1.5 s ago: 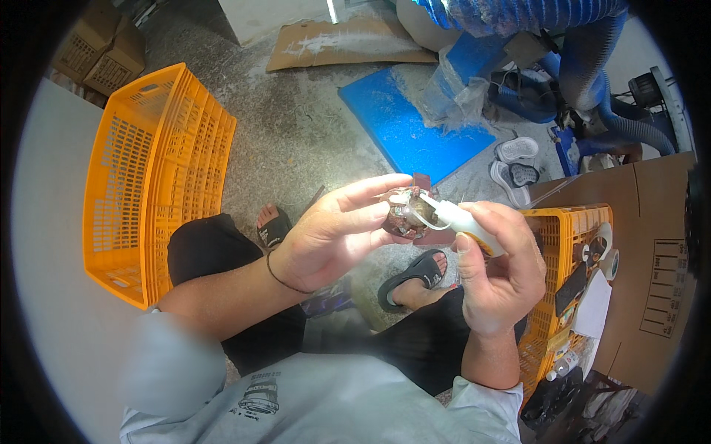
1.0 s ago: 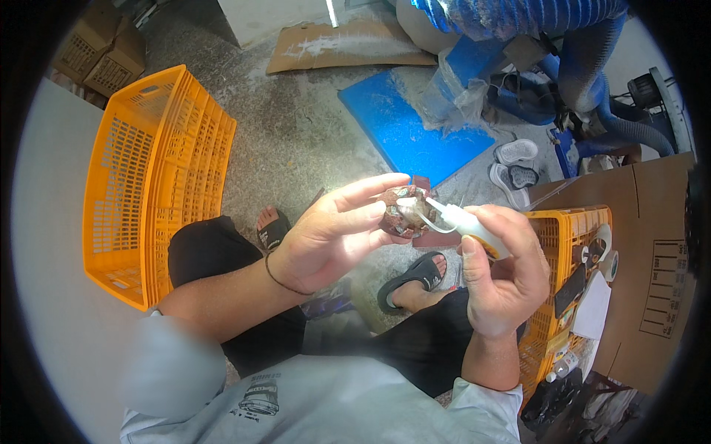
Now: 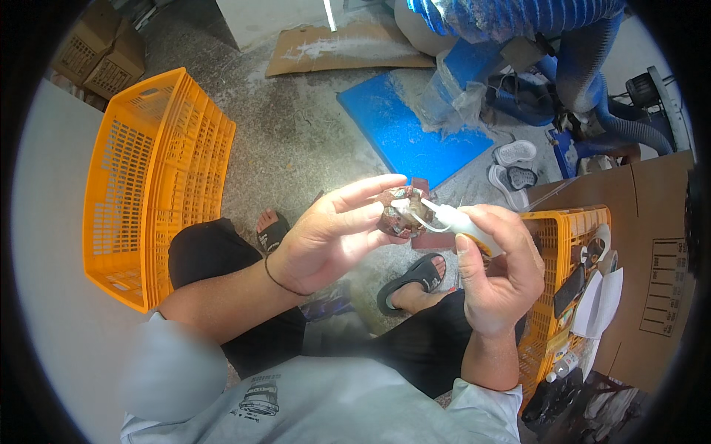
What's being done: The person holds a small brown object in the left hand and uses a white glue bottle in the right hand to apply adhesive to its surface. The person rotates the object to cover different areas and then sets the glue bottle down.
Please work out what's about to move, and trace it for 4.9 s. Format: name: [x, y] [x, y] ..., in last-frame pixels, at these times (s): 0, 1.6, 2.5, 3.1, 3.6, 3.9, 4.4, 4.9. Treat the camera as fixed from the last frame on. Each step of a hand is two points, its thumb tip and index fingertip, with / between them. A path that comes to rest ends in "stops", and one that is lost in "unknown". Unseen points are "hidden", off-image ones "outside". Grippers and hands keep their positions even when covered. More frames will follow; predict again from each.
white glue bottle: [465, 228] [585, 214] [606, 236] [582, 199] [591, 212] [597, 219] [591, 210] [581, 188]
small brown cylindrical piece: [402, 212] hidden [295, 127] [352, 40] hidden hidden hidden hidden
left hand: [378, 208]/[407, 178] [401, 159]/[415, 137] [299, 121]/[298, 119] [352, 23]/[347, 20] outside outside outside outside
right hand: [462, 239]/[475, 213] [598, 219]/[591, 185] [617, 242]/[614, 217] [596, 206]/[591, 172] [602, 218]/[600, 185] [608, 225]/[602, 197] [604, 215]/[597, 186] [595, 195]/[586, 168]

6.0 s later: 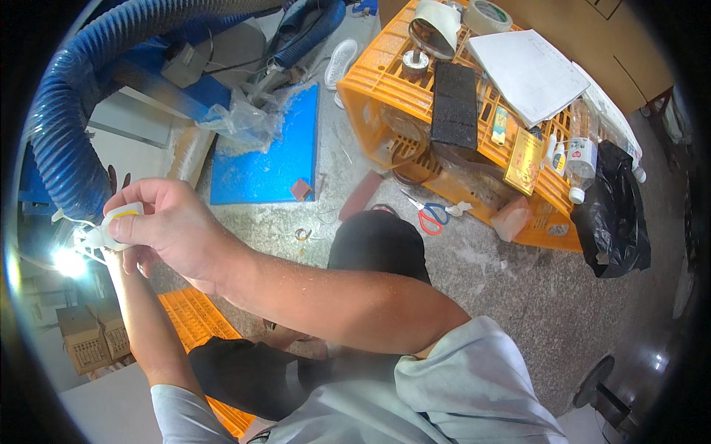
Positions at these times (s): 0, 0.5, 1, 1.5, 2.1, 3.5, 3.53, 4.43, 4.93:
white glue bottle: [120, 225] [123, 226] [131, 230] [132, 229] [132, 226] [137, 217] [138, 218] [152, 198] [153, 204]
small brown cylindrical piece: hidden hidden hidden hidden hidden [125, 222] [126, 223] [357, 54] [370, 59]
left hand: [104, 214]/[111, 198] [103, 214]/[109, 196] [94, 199]/[100, 178] [93, 200]/[98, 179] [90, 202]/[95, 179] [118, 229]/[119, 212] [121, 233]/[122, 215] [367, 59]/[348, 45] [384, 70]/[367, 52]
right hand: [113, 226]/[110, 212] [115, 225]/[112, 213] [123, 228]/[118, 217] [124, 225]/[118, 214] [124, 221]/[119, 213] [132, 208]/[127, 198] [132, 208]/[127, 198] [145, 181]/[135, 167] [148, 183]/[137, 173]

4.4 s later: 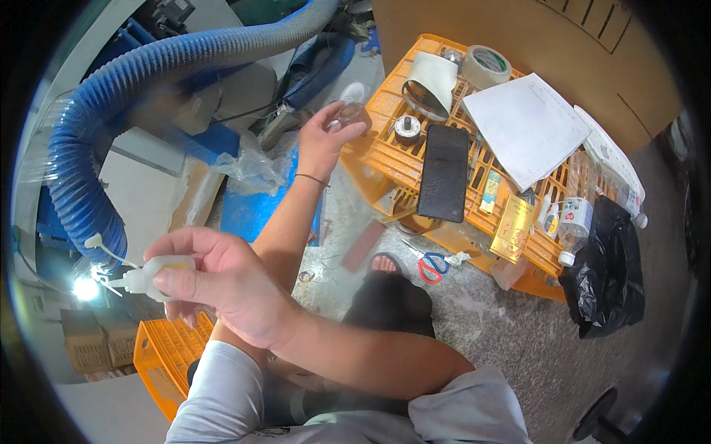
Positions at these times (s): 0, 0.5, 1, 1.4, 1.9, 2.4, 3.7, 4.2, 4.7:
white glue bottle: [164, 277] [161, 286] [160, 285] [165, 275] [198, 226] [393, 142] [410, 136] [395, 141] [395, 141]
small brown cylindrical piece: [352, 118] [366, 121] stops
small brown cylindrical piece with shiny top: [407, 130] [407, 130] [407, 130] [410, 131] [303, 220] [218, 300] [216, 306] [206, 323] [194, 339]
left hand: [361, 124]/[346, 105] [378, 133]/[364, 112] [380, 137]/[365, 85] [402, 143]/[420, 109] [239, 201]/[241, 167] [218, 311]/[211, 286] [217, 320]/[210, 293] [213, 341]/[204, 306] [209, 350]/[194, 324]
right hand: [158, 274]/[148, 252] [161, 281]/[150, 261] [164, 281]/[150, 258] [174, 274]/[156, 245] [190, 249]/[189, 184] [401, 137]/[411, 117] [422, 138]/[434, 118] [478, 158]/[495, 119] [267, 266]/[258, 259]

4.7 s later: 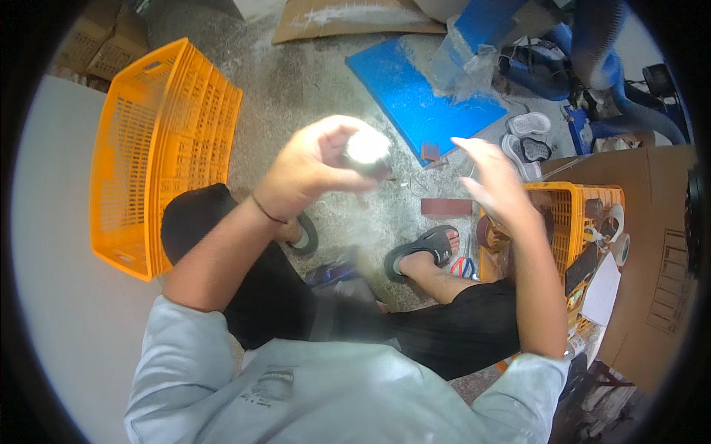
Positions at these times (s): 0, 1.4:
small brown cylindrical piece with shiny top: [367, 154] [383, 166]
left hand: [365, 186]/[376, 136] [391, 188]/[390, 153]
right hand: [467, 173]/[467, 158] [454, 269]/[456, 269]

